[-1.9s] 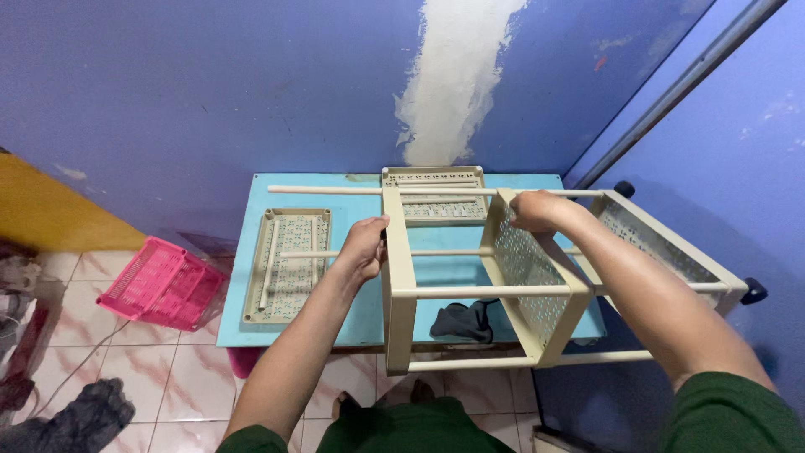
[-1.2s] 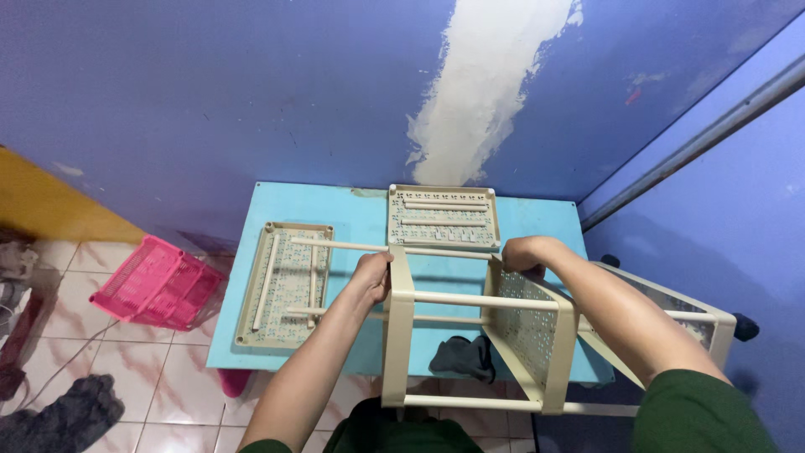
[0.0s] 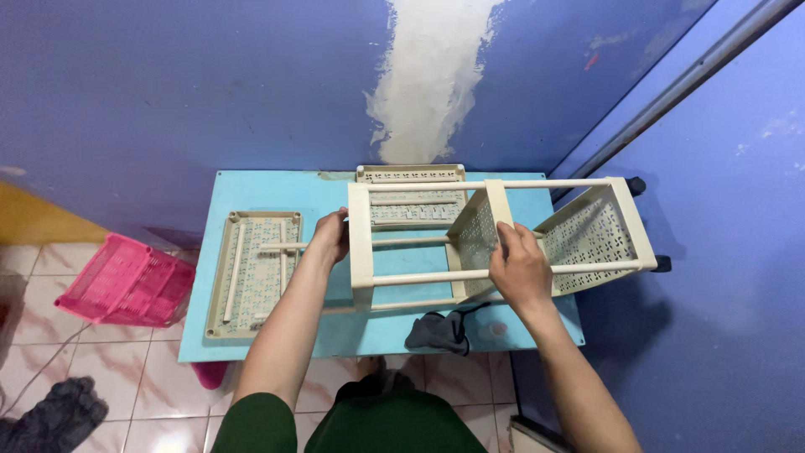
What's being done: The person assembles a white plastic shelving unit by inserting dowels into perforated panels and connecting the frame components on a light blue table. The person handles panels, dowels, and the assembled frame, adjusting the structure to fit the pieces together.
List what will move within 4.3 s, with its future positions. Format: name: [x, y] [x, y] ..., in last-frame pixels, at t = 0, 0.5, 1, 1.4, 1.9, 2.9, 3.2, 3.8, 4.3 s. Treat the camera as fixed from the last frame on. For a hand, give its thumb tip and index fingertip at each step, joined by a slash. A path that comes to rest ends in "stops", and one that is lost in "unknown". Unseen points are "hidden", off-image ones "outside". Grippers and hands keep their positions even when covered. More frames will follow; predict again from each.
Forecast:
white plastic shelving frame with wheels: [488, 242] [484, 244] [461, 237] [451, 234] stops
perforated beige shelf tray: [255, 273] [255, 273] [265, 267] [259, 263] [223, 266] [231, 261] stops
white plastic dowel: [283, 255] [283, 255] [283, 255] [276, 257] [242, 259] [258, 258] [265, 256] [265, 244] [286, 267]
white plastic dowel: [234, 272] [234, 272] [234, 272] [223, 261] [183, 263] [207, 259] [234, 244] stops
left hand: [346, 207]/[359, 210] [274, 267]/[271, 262] [231, 288]/[220, 287] [224, 291]/[224, 287] [187, 298]/[188, 294] [212, 284]/[204, 274] [258, 286]/[249, 283] [257, 283]/[253, 280] [232, 292]/[235, 282]
right hand: [499, 249]/[501, 224] [486, 241]/[495, 220] [364, 304]/[392, 278] [365, 286]/[386, 278] [371, 281]/[390, 275] [365, 295]/[391, 299] [306, 312]/[315, 313] [289, 316]/[298, 312] [381, 263]/[381, 258]

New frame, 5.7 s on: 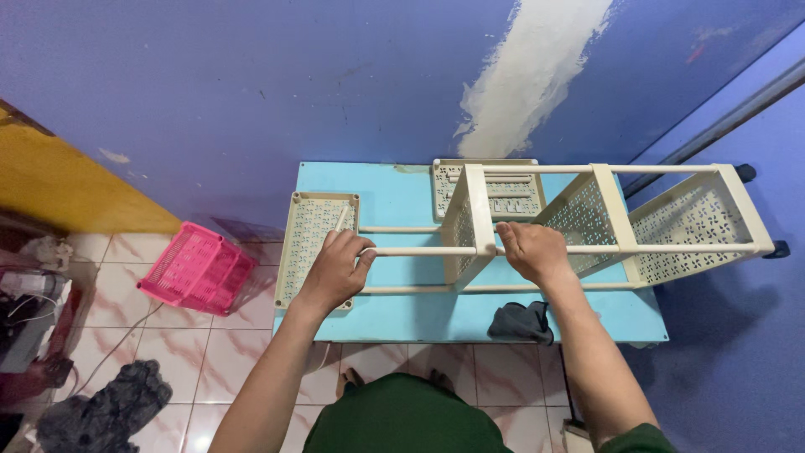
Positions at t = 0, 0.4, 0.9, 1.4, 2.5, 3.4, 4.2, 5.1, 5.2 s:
white plastic shelving frame with wheels: [585, 226] [586, 225] [582, 226] [580, 224] [555, 225] [555, 225] [584, 217] [599, 217] [601, 219]
white plastic dowel: [338, 224] [338, 224] [338, 224] [338, 224] [338, 224] [341, 245] [395, 179] [421, 178] [419, 177]
left hand: [372, 254]/[370, 250] [375, 251]/[373, 249] [376, 253]/[376, 253] [324, 239]/[325, 219] [333, 321]/[326, 290] [319, 289]/[317, 279] [326, 201]/[335, 189] [360, 184]/[369, 174] [366, 182]/[370, 175]
right hand: [500, 224]/[507, 241] [493, 227]/[496, 246] [493, 226]/[500, 251] [507, 228]/[515, 224] [402, 326]/[417, 293] [377, 324]/[384, 297] [500, 164]/[497, 153] [485, 162]/[491, 168] [479, 165]/[490, 173]

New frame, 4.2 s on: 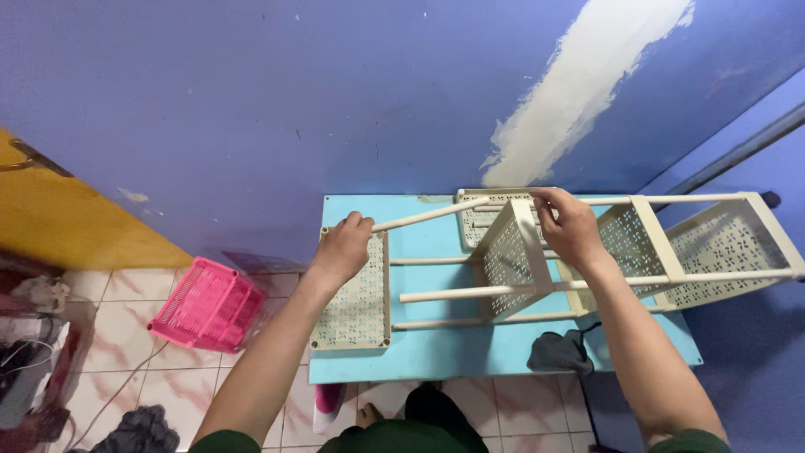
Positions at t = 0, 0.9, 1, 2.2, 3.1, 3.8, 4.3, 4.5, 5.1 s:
white plastic shelving frame with wheels: [625, 254] [631, 256] [631, 257] [631, 262] [624, 260] [623, 259] [627, 259] [628, 257] [614, 267]
white plastic dowel: [428, 215] [453, 213] [453, 212] [453, 220] [447, 213] [448, 215] [426, 214] [387, 222] [407, 361]
left hand: [361, 238]/[368, 226] [394, 221]/[402, 211] [401, 219]/[404, 212] [399, 217]/[399, 233] [400, 216]/[400, 219] [398, 215]/[394, 226] [366, 207]/[365, 229] [333, 231]/[336, 248] [356, 362]/[353, 375]
right hand: [538, 202]/[533, 191] [515, 198]/[519, 204] [508, 201]/[516, 208] [508, 198]/[511, 213] [512, 196]/[517, 208] [512, 196]/[516, 207] [513, 198]/[519, 208] [510, 196]/[521, 201] [487, 364]/[485, 376]

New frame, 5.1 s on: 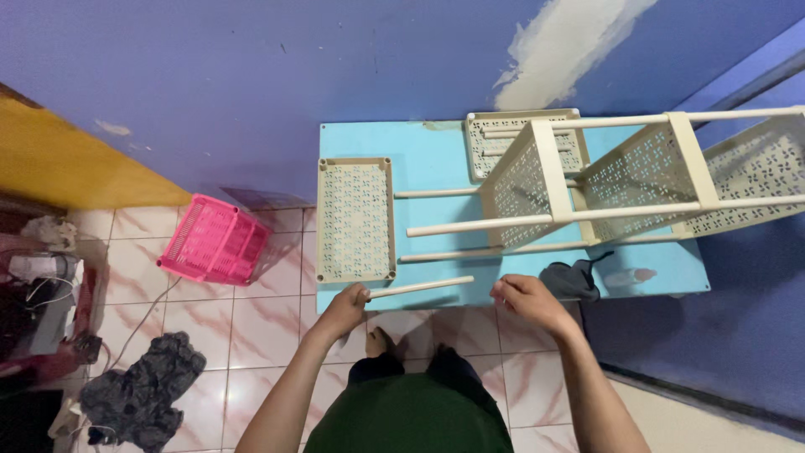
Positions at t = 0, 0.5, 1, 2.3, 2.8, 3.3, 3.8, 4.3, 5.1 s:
white plastic dowel: [418, 287] [448, 295] [449, 292] [451, 295] [444, 287] [474, 296] [481, 207] [456, 135] [466, 129]
left hand: [367, 290]/[365, 302] [400, 294]/[398, 298] [402, 294]/[401, 293] [404, 291]/[404, 295] [382, 295]/[386, 296] [393, 300]/[391, 287] [419, 220]/[409, 214] [407, 148]/[401, 150] [416, 140]/[412, 144]
right hand: [499, 285]/[497, 298] [504, 257]/[507, 264] [501, 256]/[508, 262] [509, 256]/[516, 260] [510, 261]/[504, 260] [551, 286]/[553, 266] [554, 186]/[551, 178] [547, 95]/[544, 91] [529, 110]/[532, 118]

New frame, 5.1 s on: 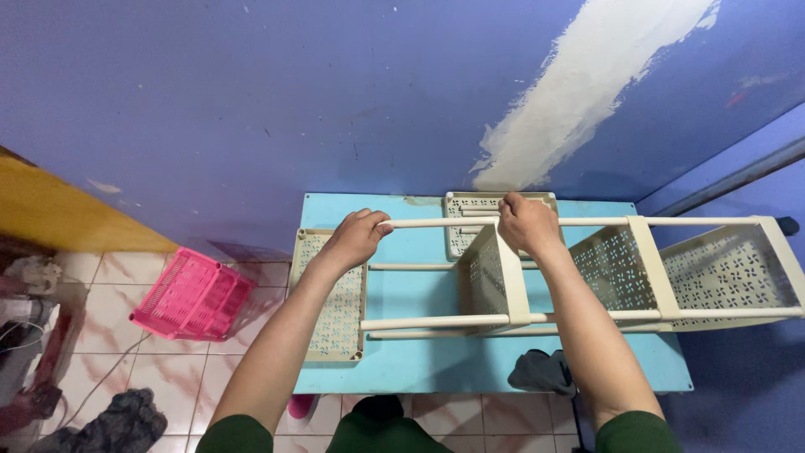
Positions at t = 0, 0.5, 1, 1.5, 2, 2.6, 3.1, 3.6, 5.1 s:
perforated beige shelf tray: [327, 296] [327, 296] [327, 296] [327, 296] [331, 290] [319, 287] [321, 315] [345, 336] [349, 398]
left hand: [391, 225]/[389, 225] [398, 222]/[393, 221] [402, 226]/[397, 222] [343, 254]/[333, 238] [362, 365]/[355, 344] [340, 338]/[343, 334] [336, 366]/[333, 357] [281, 354]/[244, 315] [159, 377]/[193, 317]
right hand: [503, 201]/[507, 208] [499, 201]/[503, 208] [500, 203]/[501, 209] [510, 204]/[514, 206] [471, 354]/[470, 350] [448, 391]/[444, 383] [379, 375]/[375, 344] [448, 350]/[443, 327] [440, 387]/[448, 380]

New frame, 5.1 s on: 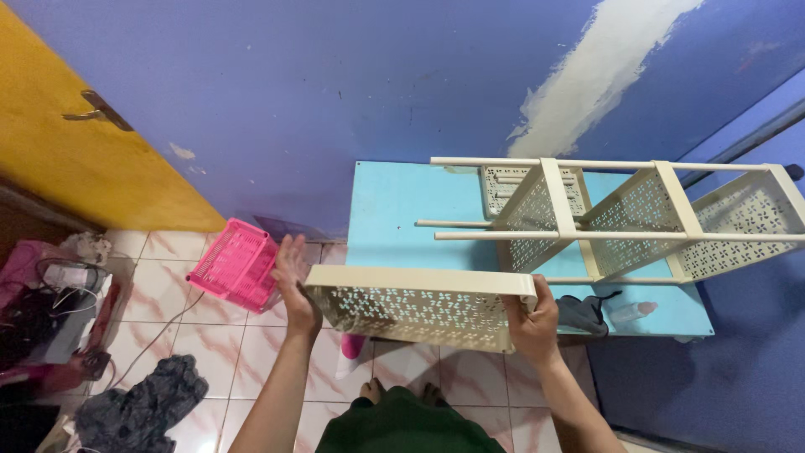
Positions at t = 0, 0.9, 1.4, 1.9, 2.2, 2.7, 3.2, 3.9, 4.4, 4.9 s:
perforated beige shelf tray: [421, 306] [412, 309] [393, 268] [413, 222] [424, 214] [425, 196] [426, 218] [431, 217] [424, 214] [424, 212]
left hand: [272, 271]/[287, 235] [393, 302]/[387, 293] [403, 296]/[406, 288] [415, 221]/[420, 219] [425, 214]/[430, 211] [427, 215]/[429, 207] [429, 225]/[431, 220] [426, 190]/[410, 183] [424, 155]/[432, 159] [418, 165]/[424, 166]
right hand: [504, 291]/[510, 287] [451, 287]/[465, 283] [422, 260]/[432, 251] [455, 243]/[450, 230] [455, 244]/[450, 233] [457, 246]/[453, 235] [454, 248]/[451, 238] [480, 205]/[481, 193] [453, 167]/[449, 153] [454, 169]/[449, 162]

